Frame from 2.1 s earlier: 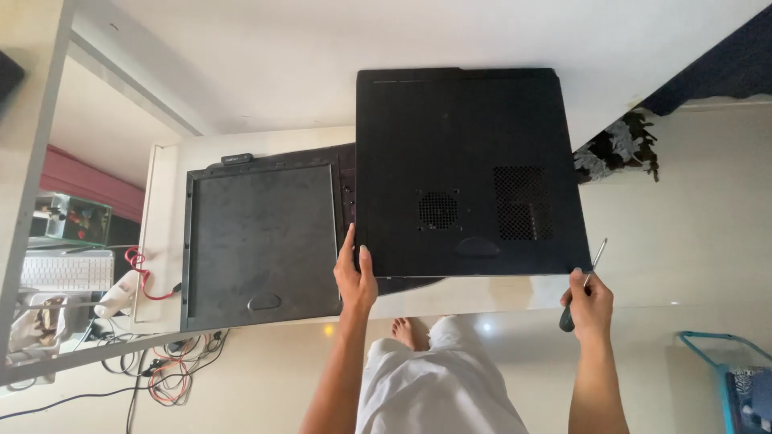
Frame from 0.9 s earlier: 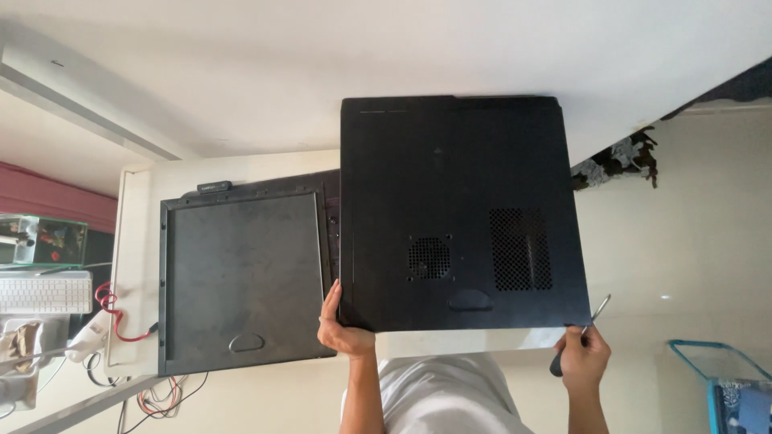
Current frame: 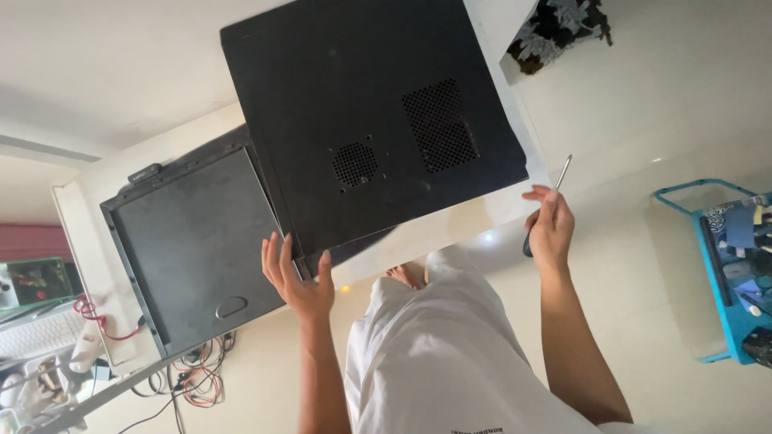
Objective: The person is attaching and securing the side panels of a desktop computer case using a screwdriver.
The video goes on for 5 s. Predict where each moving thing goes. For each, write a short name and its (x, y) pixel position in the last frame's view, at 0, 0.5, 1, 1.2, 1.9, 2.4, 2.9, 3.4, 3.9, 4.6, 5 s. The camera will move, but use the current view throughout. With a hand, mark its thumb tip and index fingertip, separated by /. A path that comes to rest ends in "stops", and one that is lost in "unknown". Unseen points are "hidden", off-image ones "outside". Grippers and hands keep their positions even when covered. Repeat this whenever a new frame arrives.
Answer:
screwdriver with dark green handle: (548, 206) (525, 281) (516, 291) (509, 272) (524, 301) (545, 268) (353, 263) (370, 261) (409, 248) (505, 262) (525, 254)
small case screw: hidden hidden hidden hidden hidden (249, 184) (317, 232) (327, 237) (372, 214) (491, 206) (505, 197)
left hand: (330, 249)/(291, 236) (274, 235)/(267, 237) (305, 240)/(292, 207) (301, 232)/(296, 193) (269, 174)/(279, 164) (244, 186)/(242, 183) (299, 236)/(294, 228) (320, 236)/(311, 225) (367, 210)/(364, 201) (491, 203)/(498, 202) (508, 200)/(507, 191)
right hand: (555, 192)/(533, 190) (518, 266)/(511, 281) (507, 282)/(504, 294) (500, 263)/(496, 274) (518, 292)/(512, 305) (561, 252)/(533, 259) (351, 264)/(362, 287) (370, 261)/(370, 279) (402, 243)/(407, 265) (502, 241)/(492, 260) (518, 231)/(510, 248)

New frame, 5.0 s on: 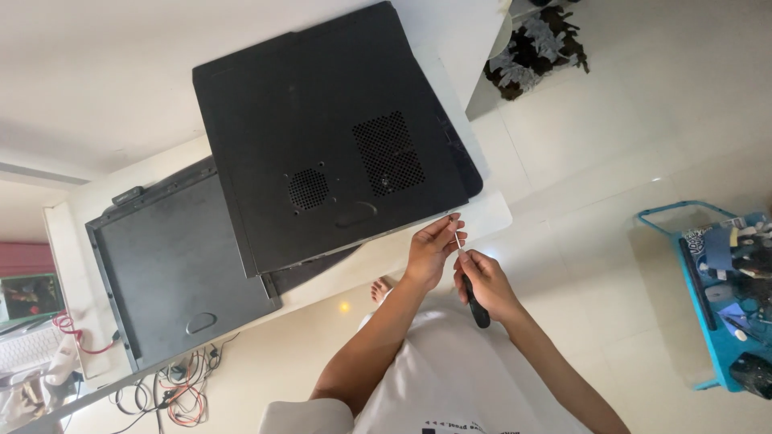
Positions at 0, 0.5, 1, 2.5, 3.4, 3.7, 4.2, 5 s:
screwdriver with dark green handle: (467, 275) (467, 269) (465, 267) (474, 265) (478, 265) stops
left hand: (455, 224)/(457, 216) (453, 218)/(457, 212) (452, 217)/(457, 211) (445, 218)/(454, 217) (410, 201)/(454, 215) (410, 201)/(453, 215) (408, 202)/(451, 216) (385, 274)/(411, 260)
right hand: (461, 253)/(454, 270) (460, 248)/(454, 264) (460, 245)/(450, 261) (484, 291)/(482, 285) (483, 286)/(487, 284) (490, 287)/(496, 283) (493, 286)/(507, 276) (491, 288)/(495, 281)

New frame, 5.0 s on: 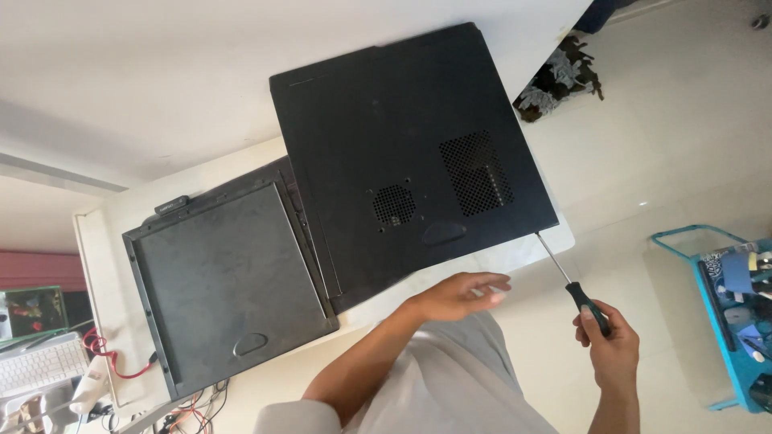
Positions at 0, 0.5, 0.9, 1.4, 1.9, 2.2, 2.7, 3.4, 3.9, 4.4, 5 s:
screwdriver with dark green handle: (572, 285) (559, 286) (561, 288) (543, 290) (553, 288) (540, 289) (534, 293) (539, 289) stops
small case screw: (537, 233) (536, 232) (535, 233) (527, 234) (529, 236) (522, 235) stops
left hand: (500, 296)/(512, 281) (333, 195)/(295, 189) (330, 203)/(293, 198) (315, 215)/(296, 199) (332, 247)/(295, 242) (324, 240)/(288, 231) stops
right hand: (585, 311)/(585, 304) (565, 296)/(553, 293) (563, 298)/(557, 316) (540, 304)/(540, 305) (550, 299)/(550, 301) (536, 301)/(537, 304) (537, 296)/(522, 298) (534, 296)/(534, 300) (540, 293)/(540, 299) (544, 291)/(541, 292) (546, 288)/(535, 296)

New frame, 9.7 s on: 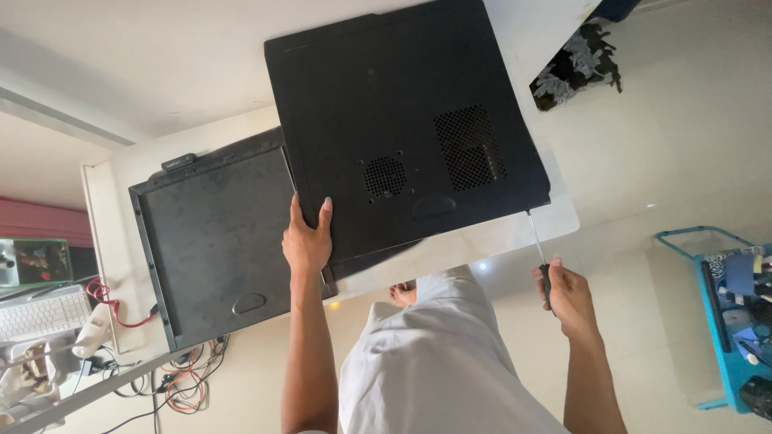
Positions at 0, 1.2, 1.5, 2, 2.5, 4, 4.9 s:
screwdriver with dark green handle: (543, 263) (541, 263) (541, 265) (540, 264) (539, 263) (539, 263) (560, 263)
left hand: (329, 200)/(298, 197) (328, 200)/(297, 196) (327, 200)/(296, 196) (329, 198)/(298, 194) (329, 196)/(298, 191) (327, 199)/(298, 195) (326, 241)/(308, 233)
right hand: (557, 257)/(533, 277) (541, 264)/(539, 273) (545, 264)/(541, 271) (539, 267)/(543, 274) (537, 265)/(538, 274) (535, 261)/(537, 273) (567, 256)/(562, 268)

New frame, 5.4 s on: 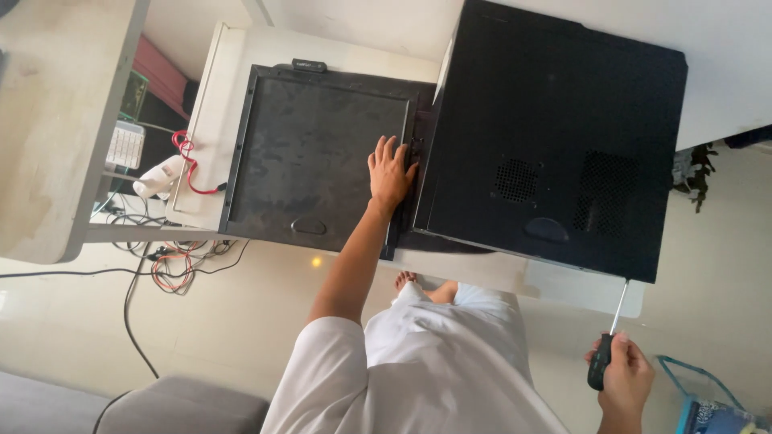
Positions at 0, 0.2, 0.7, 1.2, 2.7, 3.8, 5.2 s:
screwdriver with dark green handle: (609, 336) (607, 335) (609, 334) (539, 316) (454, 314) (442, 296) (438, 292)
small case screw: hidden hidden hidden (394, 243) (434, 261) (444, 238) (440, 235)
left hand: (416, 164)/(405, 146) (416, 157)/(412, 143) (402, 153)/(403, 151) (396, 246)/(391, 239) (433, 254)/(437, 251) (440, 239)/(447, 238) (447, 254)/(445, 255)
right hand: (624, 332)/(604, 339) (623, 331)/(600, 337) (625, 331)/(598, 338) (543, 307)/(532, 321) (452, 304)/(443, 318) (441, 285)/(434, 294) (427, 333)/(437, 322)

